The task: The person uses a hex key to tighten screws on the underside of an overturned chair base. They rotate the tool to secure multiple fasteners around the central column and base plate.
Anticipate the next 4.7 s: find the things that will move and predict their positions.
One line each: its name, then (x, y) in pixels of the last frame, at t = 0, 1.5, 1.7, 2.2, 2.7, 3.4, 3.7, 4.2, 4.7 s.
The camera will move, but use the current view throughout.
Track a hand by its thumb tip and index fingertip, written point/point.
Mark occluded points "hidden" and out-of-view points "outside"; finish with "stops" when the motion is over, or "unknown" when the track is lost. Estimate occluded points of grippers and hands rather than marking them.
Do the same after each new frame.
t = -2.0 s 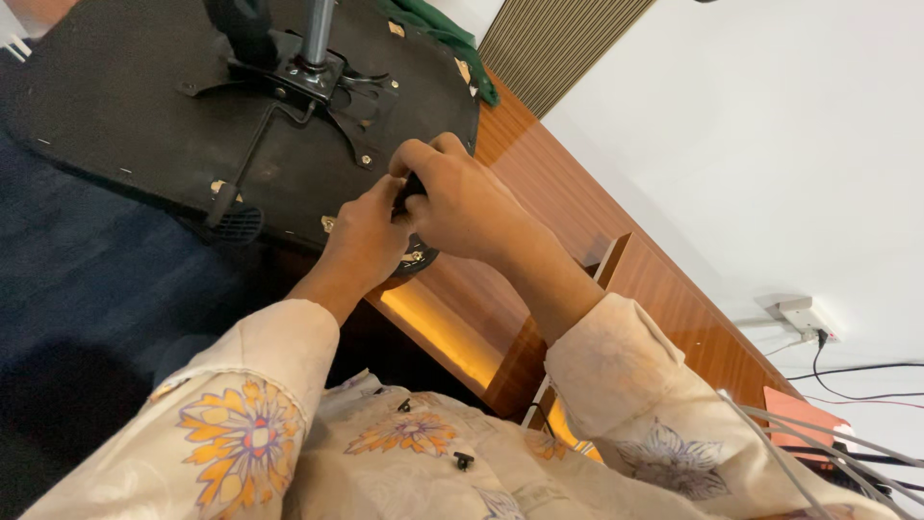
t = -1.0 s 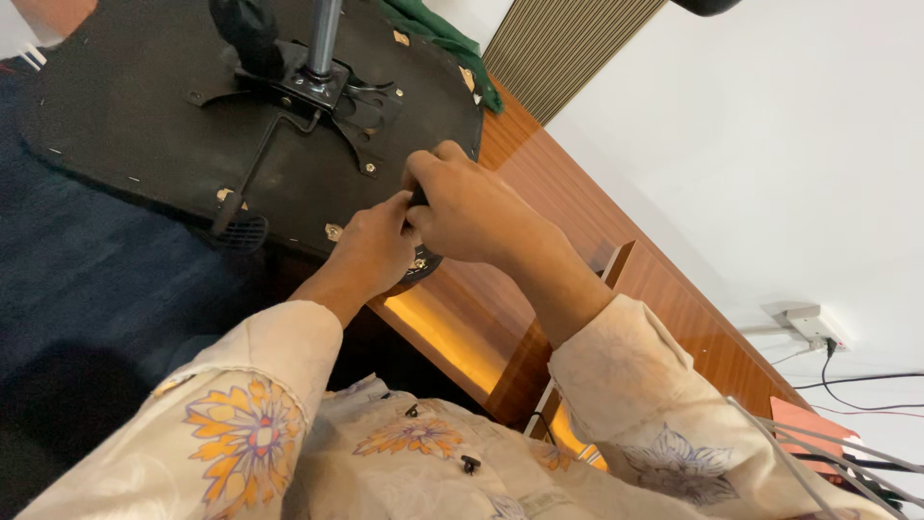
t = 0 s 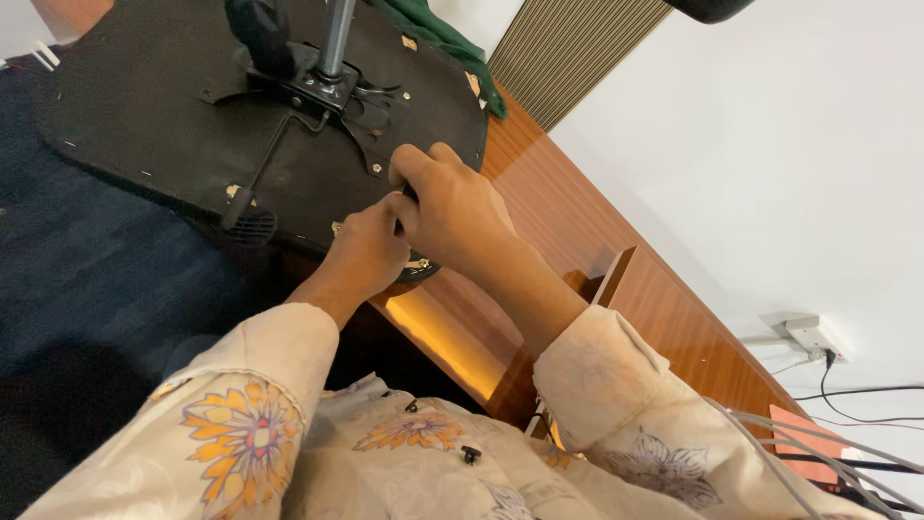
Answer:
black-handled screwdriver: (404, 211) (408, 207) (411, 203) (409, 210) (411, 210) (427, 207) (425, 203) (424, 210) (415, 214)
left hand: (400, 236)/(406, 217) (415, 225)/(413, 208) (420, 226)/(409, 210) (420, 226)/(411, 212) (421, 226)/(410, 212) (388, 260)/(385, 238) (387, 260)/(385, 240) (440, 228)/(421, 201) (430, 225)/(417, 205)
right hand: (397, 202)/(405, 185) (402, 203)/(413, 189) (410, 208)/(399, 186) (409, 211)/(406, 194) (406, 205)/(414, 192) (432, 205)/(427, 177) (437, 207)/(424, 172) (422, 207)/(447, 191) (416, 206)/(431, 192)

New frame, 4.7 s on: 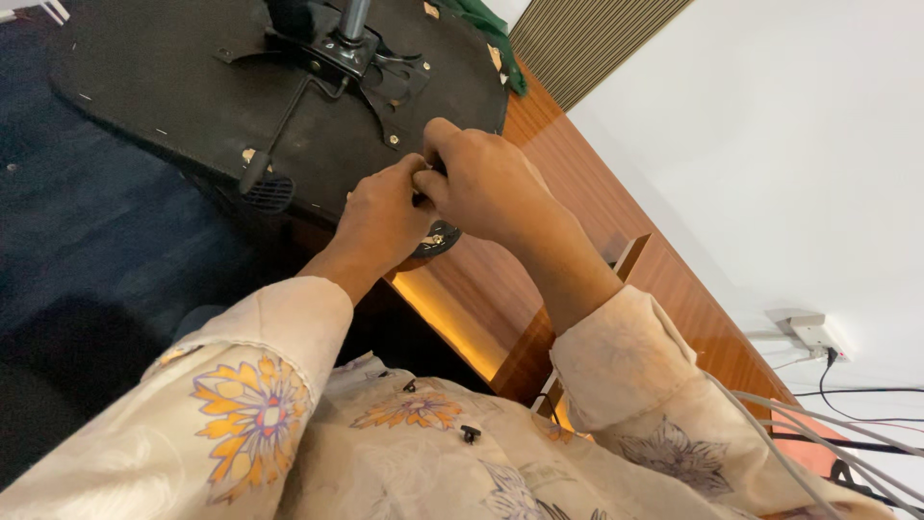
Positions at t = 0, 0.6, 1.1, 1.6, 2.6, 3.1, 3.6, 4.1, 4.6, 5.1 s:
left hand: (440, 200)/(427, 179) (429, 203)/(426, 179) (429, 198)/(424, 185) (439, 202)/(432, 181) (428, 195)/(424, 177) (442, 204)/(433, 181) (439, 195)/(424, 178) (449, 201)/(433, 172) (457, 213)/(442, 183) (443, 202)/(437, 161)
right hand: (427, 179)/(443, 165) (411, 170)/(430, 166) (416, 172)/(429, 160) (428, 182)/(431, 167) (429, 188)/(416, 156) (420, 165)/(463, 174) (416, 152)/(438, 157) (429, 161)/(448, 154) (436, 167)/(452, 164) (440, 189)/(432, 162)

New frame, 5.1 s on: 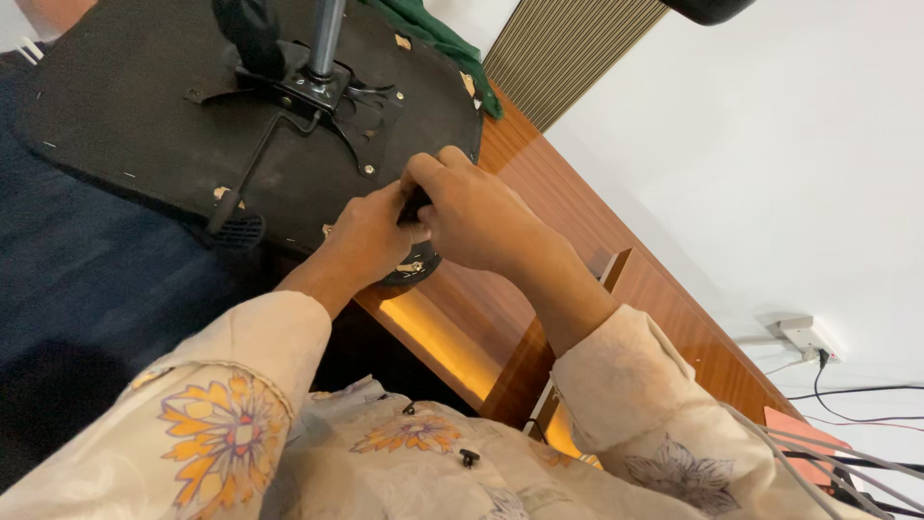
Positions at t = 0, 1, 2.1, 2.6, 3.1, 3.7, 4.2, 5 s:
left hand: (429, 228)/(422, 188) (436, 223)/(423, 209) (425, 231)/(414, 201) (428, 224)/(418, 200) (432, 220)/(422, 199) (422, 222)/(421, 207) (418, 221)/(417, 211) (419, 226)/(414, 213)
right hand: (425, 217)/(417, 191) (414, 189)/(445, 189) (412, 204)/(418, 188) (416, 212)/(417, 193) (428, 217)/(413, 192) (404, 194)/(441, 187) (402, 195)/(428, 185) (404, 190)/(425, 189)

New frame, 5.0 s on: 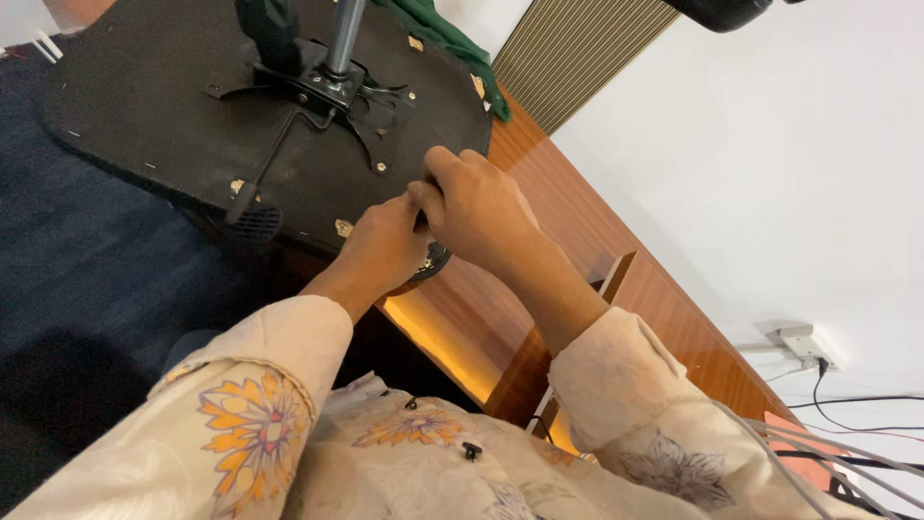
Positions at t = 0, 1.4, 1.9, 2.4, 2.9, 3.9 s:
right hand: (419, 188)/(439, 188) (426, 202)/(424, 173) (413, 192)/(417, 179) (412, 192)/(424, 176) (419, 199)/(422, 177) (432, 213)/(420, 202)

